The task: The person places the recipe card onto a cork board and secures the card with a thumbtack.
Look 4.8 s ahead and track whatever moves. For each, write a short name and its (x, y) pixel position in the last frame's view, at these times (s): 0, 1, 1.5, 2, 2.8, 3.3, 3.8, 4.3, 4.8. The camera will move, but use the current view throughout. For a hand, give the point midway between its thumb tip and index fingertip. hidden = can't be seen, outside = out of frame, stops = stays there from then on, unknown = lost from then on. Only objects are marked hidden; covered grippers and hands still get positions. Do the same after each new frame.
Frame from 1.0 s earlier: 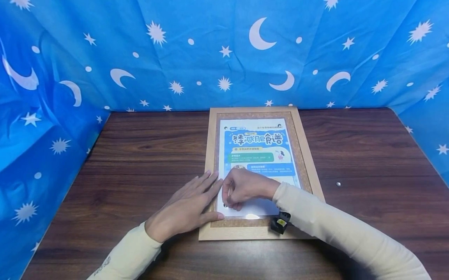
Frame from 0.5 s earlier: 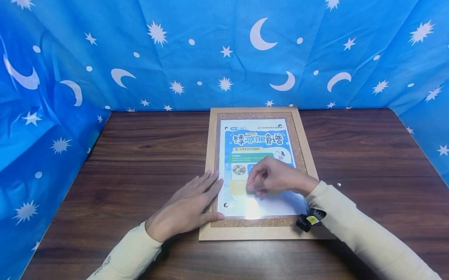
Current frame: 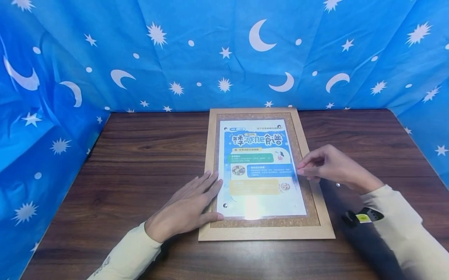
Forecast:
small silver thumbtack: (338, 184) (337, 186) (334, 182) (328, 178) (318, 179) (314, 181) (313, 177) (307, 186) (299, 196)
right hand: (288, 171) (325, 185) (323, 181) (316, 177) (307, 177) (302, 179) (302, 178) (295, 185) (289, 195)

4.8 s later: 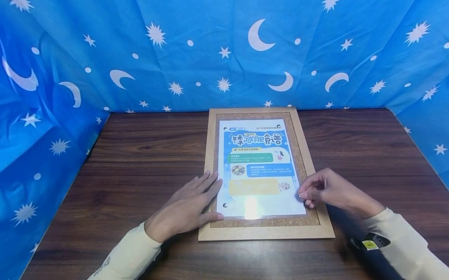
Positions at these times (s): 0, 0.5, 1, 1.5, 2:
small silver thumbtack: (299, 195) (296, 203) stops
right hand: (288, 195) (286, 200) (283, 203) stops

